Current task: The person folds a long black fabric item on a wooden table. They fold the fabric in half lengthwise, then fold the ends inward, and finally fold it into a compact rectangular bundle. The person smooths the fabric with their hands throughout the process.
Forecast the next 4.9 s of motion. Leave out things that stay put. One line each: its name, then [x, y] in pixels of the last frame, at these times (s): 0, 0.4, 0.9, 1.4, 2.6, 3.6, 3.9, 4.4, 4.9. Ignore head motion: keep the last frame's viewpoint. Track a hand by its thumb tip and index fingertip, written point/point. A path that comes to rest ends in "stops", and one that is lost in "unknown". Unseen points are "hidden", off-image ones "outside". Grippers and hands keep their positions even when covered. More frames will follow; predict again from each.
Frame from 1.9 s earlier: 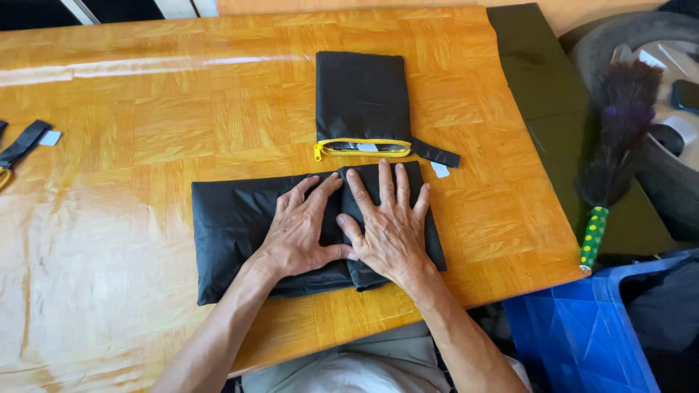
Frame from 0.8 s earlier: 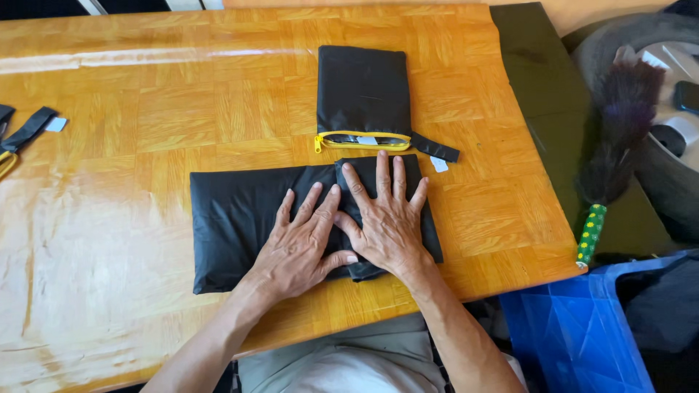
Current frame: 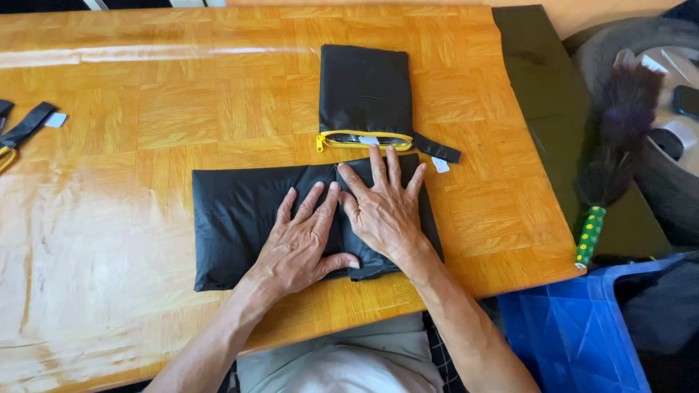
left hand: [361, 269]/[335, 184] [302, 229]/[257, 182] [346, 257]/[339, 231] [208, 248]/[168, 237] [253, 233]/[232, 222] [256, 186]/[252, 165] [255, 191]/[257, 174] [249, 211]/[255, 176] [255, 234]/[205, 160]
right hand: [342, 196]/[342, 169] [341, 198]/[341, 170] [340, 194]/[341, 164] [339, 195]/[340, 163] [339, 192]/[342, 162] [336, 193]/[341, 161] [338, 193]/[341, 162] [322, 207]/[341, 161] [322, 210]/[342, 160]

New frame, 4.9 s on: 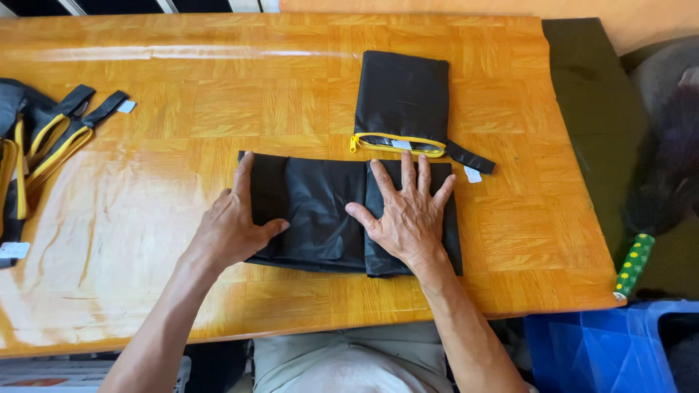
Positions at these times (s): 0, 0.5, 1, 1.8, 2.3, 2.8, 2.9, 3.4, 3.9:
folded black fabric: [349, 215] [356, 217] [370, 217] stops
left hand: [285, 224]/[248, 152] [281, 230]/[289, 175] [300, 244]/[323, 176] [339, 204]/[322, 175] [339, 217]/[335, 179] [349, 246]/[347, 179] [350, 246]/[348, 179] [366, 231]/[364, 183] [345, 206]/[351, 173]
right hand: [349, 207]/[373, 161] [348, 208]/[372, 162] [348, 207]/[373, 161] [349, 207]/[373, 161] [349, 206]/[372, 159] [351, 206]/[372, 160] [350, 206]/[371, 160] [369, 191]/[372, 160] [369, 193]/[373, 160]

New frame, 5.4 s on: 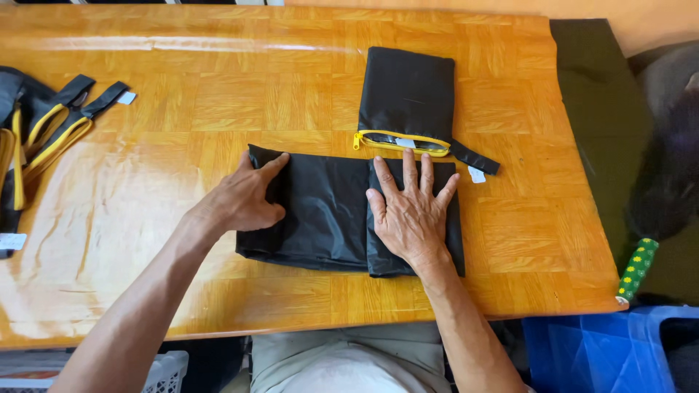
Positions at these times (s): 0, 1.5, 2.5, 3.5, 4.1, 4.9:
left hand: [278, 216]/[286, 158] [279, 195]/[277, 168] [306, 213]/[275, 164] [273, 228]/[265, 219] [266, 235]/[243, 204] [271, 248]/[256, 208]
right hand: [369, 191]/[376, 158] [370, 191]/[376, 157] [287, 166]/[278, 164] [290, 171]/[281, 171] [294, 173]/[282, 167] [291, 171]/[275, 171]

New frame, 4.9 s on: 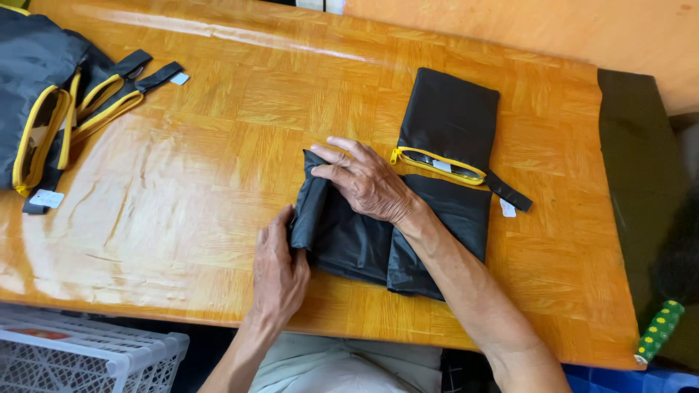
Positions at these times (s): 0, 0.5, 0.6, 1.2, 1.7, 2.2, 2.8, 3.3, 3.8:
folded black fabric: [392, 227] [394, 227] [394, 226] [380, 223] [375, 222] [378, 224] [377, 224] [377, 225] [384, 227]
left hand: [297, 247]/[290, 206] [305, 251]/[309, 204] [302, 246]/[299, 199] [273, 148]/[304, 152] [300, 197]/[306, 160] [296, 241]/[298, 190] [295, 221]/[283, 206] [300, 168]/[290, 171] [312, 182]/[320, 154]
right hand: [330, 175]/[315, 172] [344, 175]/[326, 151] [345, 172]/[333, 144] [331, 183]/[315, 169] [317, 208]/[304, 185] [321, 212]/[313, 171] [319, 211]/[314, 169] [319, 211]/[312, 173] [317, 209]/[326, 165]

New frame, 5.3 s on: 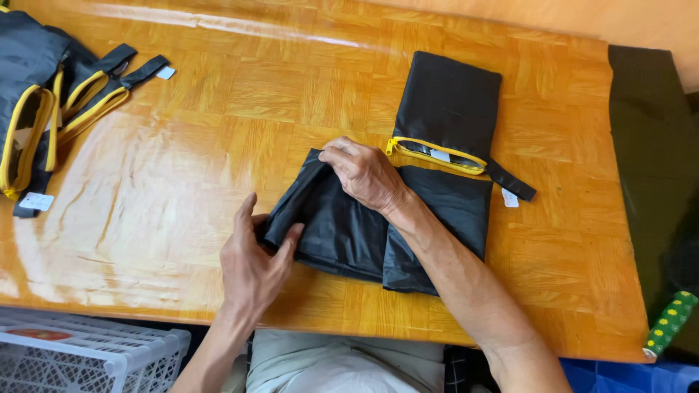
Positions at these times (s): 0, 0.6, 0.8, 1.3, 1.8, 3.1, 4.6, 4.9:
folded black fabric: [381, 223] [391, 225] [391, 225] [389, 224] [388, 224] [388, 226] [405, 230] [380, 227]
left hand: [299, 229]/[255, 196] [289, 246]/[301, 228] [288, 241]/[301, 230] [300, 243]/[319, 227] [339, 215]/[338, 180] [380, 254]/[397, 213] [394, 258]/[407, 215] [385, 253]/[402, 215]
right hand: [328, 156]/[325, 164] [332, 157]/[331, 167] [334, 161]/[332, 169] [332, 161]/[330, 169] [331, 160]/[329, 169] [435, 94]/[385, 82] [430, 233]/[495, 164] [450, 165]/[441, 146]

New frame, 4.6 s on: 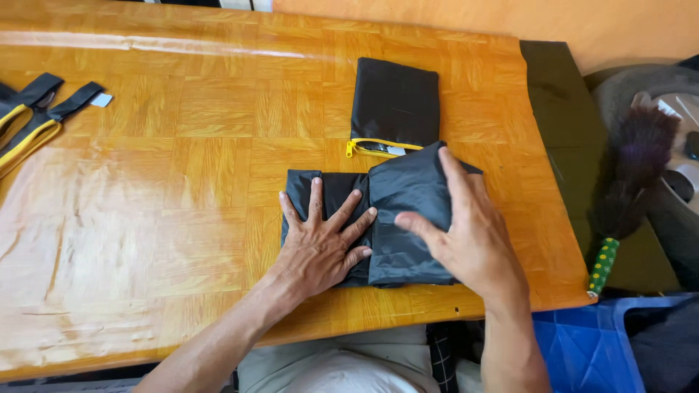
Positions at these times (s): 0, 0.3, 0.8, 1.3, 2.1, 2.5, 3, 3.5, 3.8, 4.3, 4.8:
folded black fabric: [377, 223] [353, 224] [339, 220] [337, 219] [333, 223] stops
left hand: [371, 251]/[376, 209] [361, 249]/[371, 210] [349, 248]/[357, 211] [340, 232]/[341, 187] [297, 238]/[300, 194] [295, 244]/[292, 220] [303, 289]/[270, 236] [300, 286]/[255, 251] [320, 307]/[310, 277] [314, 316]/[306, 291] [280, 274]/[257, 246]
right hand: [400, 221]/[446, 150] [407, 157]/[396, 142] [339, 171]/[337, 159] [339, 167]/[342, 164] [317, 178]/[333, 171] [316, 176]/[332, 171] [313, 177]/[333, 171] [302, 187]/[319, 165] [302, 187]/[319, 165] [301, 192]/[334, 178] [301, 194]/[332, 177]

